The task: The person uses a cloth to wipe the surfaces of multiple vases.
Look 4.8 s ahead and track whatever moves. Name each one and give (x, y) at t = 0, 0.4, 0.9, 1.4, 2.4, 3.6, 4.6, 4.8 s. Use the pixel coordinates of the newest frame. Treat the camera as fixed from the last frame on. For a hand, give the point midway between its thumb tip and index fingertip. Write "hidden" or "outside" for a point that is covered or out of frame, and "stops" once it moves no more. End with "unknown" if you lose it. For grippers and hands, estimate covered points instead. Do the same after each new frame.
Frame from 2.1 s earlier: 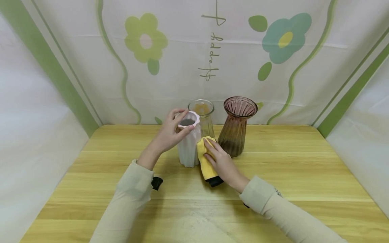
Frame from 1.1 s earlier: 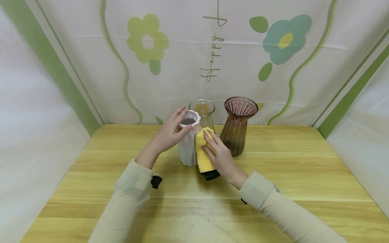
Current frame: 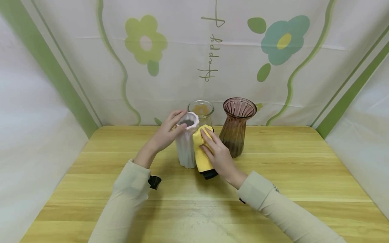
yellow cloth with black edge: (204, 152) (207, 161) (207, 158) (204, 151) (207, 158) (208, 163) (206, 157) (208, 163)
right hand: (200, 139) (202, 147) (202, 144) (201, 138) (203, 144) (203, 149) (202, 143) (203, 148)

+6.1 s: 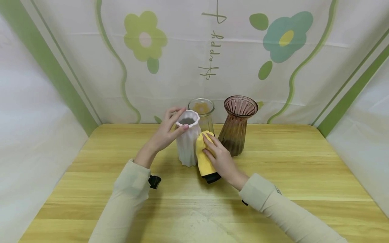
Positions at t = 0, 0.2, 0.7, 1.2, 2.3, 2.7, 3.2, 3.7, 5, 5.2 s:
yellow cloth with black edge: (206, 157) (208, 161) (206, 155) (204, 150) (205, 149) (203, 147) (207, 160) (204, 155) (204, 154) (202, 148)
right hand: (202, 143) (203, 147) (202, 142) (201, 136) (202, 136) (199, 134) (201, 146) (200, 141) (200, 139) (199, 135)

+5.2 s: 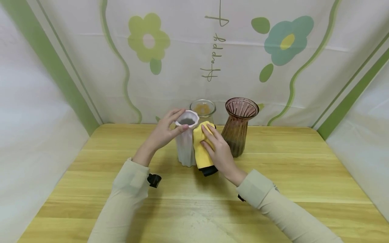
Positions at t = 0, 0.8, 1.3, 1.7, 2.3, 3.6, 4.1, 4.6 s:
yellow cloth with black edge: (204, 148) (207, 162) (205, 151) (204, 151) (206, 161) (207, 161) (205, 150) (206, 161)
right hand: (201, 135) (202, 148) (202, 138) (201, 137) (202, 146) (203, 147) (201, 139) (201, 149)

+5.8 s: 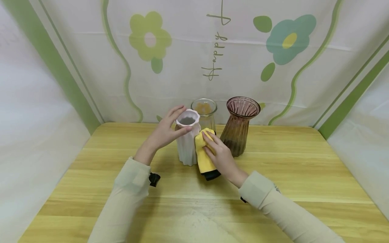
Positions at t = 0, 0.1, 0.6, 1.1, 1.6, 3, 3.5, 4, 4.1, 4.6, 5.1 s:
yellow cloth with black edge: (206, 155) (207, 158) (206, 156) (205, 150) (208, 161) (207, 159) (203, 149) (206, 159) (206, 160) (208, 161) (211, 163)
right hand: (203, 141) (203, 144) (202, 143) (202, 138) (203, 147) (203, 146) (201, 135) (202, 145) (202, 147) (203, 148) (207, 150)

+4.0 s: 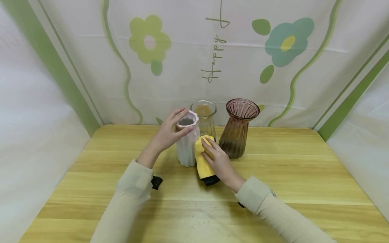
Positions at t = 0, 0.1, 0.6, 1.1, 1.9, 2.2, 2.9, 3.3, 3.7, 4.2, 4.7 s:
white ribbed vase: (187, 140) (187, 141) (188, 141) (188, 141) (179, 138) (176, 134) (170, 129) stops
yellow cloth with black edge: (205, 161) (206, 162) (208, 163) (211, 165) (211, 164) (211, 164) (212, 163) (213, 163) (213, 163) stops
left hand: (190, 119) (190, 118) (189, 119) (187, 120) (177, 114) (174, 112) (167, 106) (164, 104) (165, 103) (166, 99) (187, 101)
right hand: (201, 147) (202, 148) (203, 150) (207, 152) (208, 151) (208, 151) (209, 150) (210, 150) (210, 150) (210, 150) (213, 148)

